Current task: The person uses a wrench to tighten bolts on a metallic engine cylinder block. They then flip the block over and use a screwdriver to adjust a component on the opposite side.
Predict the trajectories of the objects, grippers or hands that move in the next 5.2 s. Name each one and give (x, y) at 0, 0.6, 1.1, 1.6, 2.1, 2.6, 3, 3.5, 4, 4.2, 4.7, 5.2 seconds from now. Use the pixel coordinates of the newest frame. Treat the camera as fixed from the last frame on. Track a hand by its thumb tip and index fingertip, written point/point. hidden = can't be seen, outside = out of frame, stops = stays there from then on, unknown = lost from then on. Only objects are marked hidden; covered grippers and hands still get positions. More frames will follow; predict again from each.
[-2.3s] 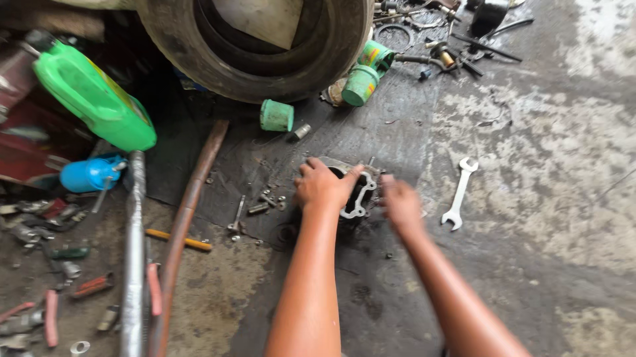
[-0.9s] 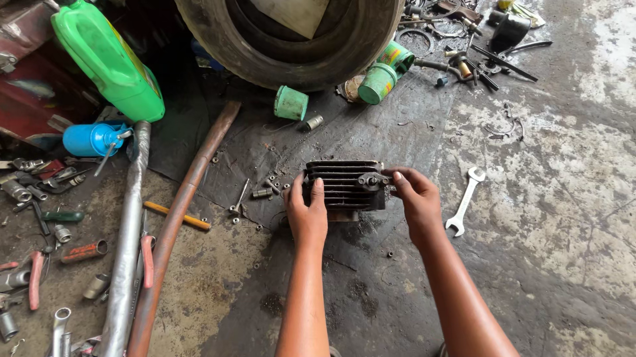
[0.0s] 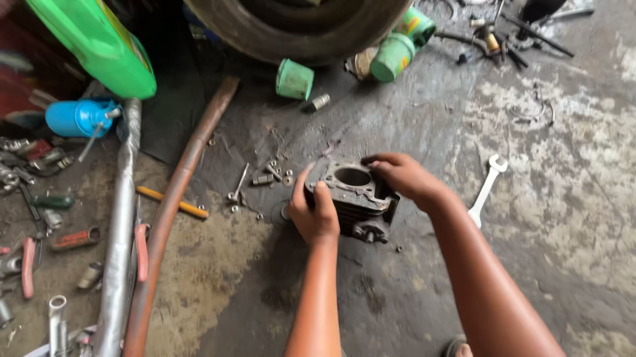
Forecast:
finned engine cylinder block: (352, 199) (354, 203) (351, 198) (359, 188) (365, 189) (359, 186) (364, 179) (362, 176) (361, 174) (361, 174) (360, 174) (365, 171)
left hand: (320, 189)/(310, 171) (313, 191)/(311, 170) (307, 184)/(290, 159) (330, 166)/(322, 164) (337, 180)/(334, 173) (331, 162)/(324, 161) (336, 149)/(329, 156) (334, 147)/(325, 155) (334, 146)/(326, 153) (336, 146)/(326, 153) (336, 144)/(326, 151) (340, 143)/(329, 151)
right hand: (377, 166)/(370, 166) (395, 169)/(379, 166) (413, 150)/(400, 148) (366, 159)/(367, 156) (371, 156)/(373, 152) (495, 153)/(477, 143) (478, 164)/(463, 156) (416, 169)/(412, 155) (406, 168)/(413, 164) (403, 167)/(407, 161) (409, 168)/(415, 163) (403, 161)/(407, 156)

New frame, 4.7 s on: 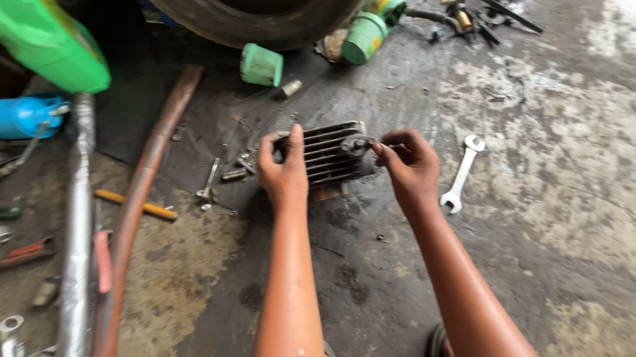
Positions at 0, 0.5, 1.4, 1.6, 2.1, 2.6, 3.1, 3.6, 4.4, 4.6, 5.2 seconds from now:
yellow T-handle socket wrench: (135, 204) (135, 204) (135, 204) (135, 204) (135, 204) (135, 204) (135, 204) (135, 204) (127, 193) (129, 186) (107, 56)
left hand: (298, 127)/(290, 135) (303, 125)/(293, 134) (303, 122)/(293, 131) (302, 123)/(293, 133) (301, 125)/(292, 134) (300, 123)/(289, 131) (303, 124)/(289, 131) (301, 124)/(291, 130) (173, 192)/(167, 207) (170, 182)/(157, 198) (104, 87)/(121, 109)
right hand: (378, 147)/(383, 142) (371, 140)/(376, 135) (381, 135)/(387, 135) (373, 141)/(374, 133) (385, 134)/(381, 130) (376, 146)/(373, 128) (378, 140)/(377, 126) (374, 136)/(381, 132) (372, 140)/(371, 130) (372, 140)/(372, 132) (383, 143)/(383, 134)

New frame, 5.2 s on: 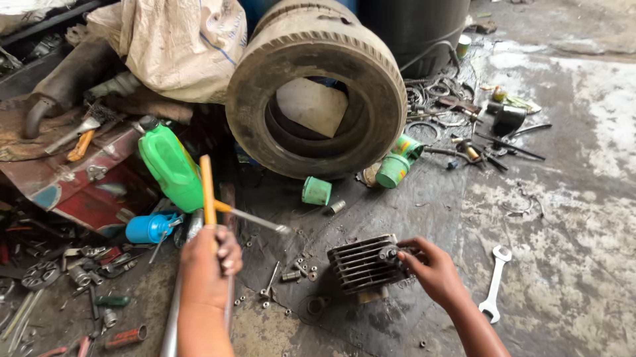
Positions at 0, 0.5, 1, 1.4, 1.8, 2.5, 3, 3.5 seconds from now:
yellow T-handle socket wrench: (221, 206) (247, 186) (428, 181) (556, 226) (531, 223) (493, 205) (451, 172) (528, 245)
left hand: (212, 222)/(219, 235) (199, 209)/(213, 246) (375, 195)/(387, 237) (606, 279)/(595, 275) (612, 268)/(612, 293) (539, 236)/(550, 263) (428, 115)/(421, 97) (601, 211)/(562, 163)
right hand: (402, 255)/(402, 247) (390, 252)/(391, 206) (413, 241)/(411, 235) (426, 239)/(419, 231) (423, 236)/(417, 232) (414, 237)/(408, 229) (407, 243)/(402, 231) (389, 245)/(405, 242)

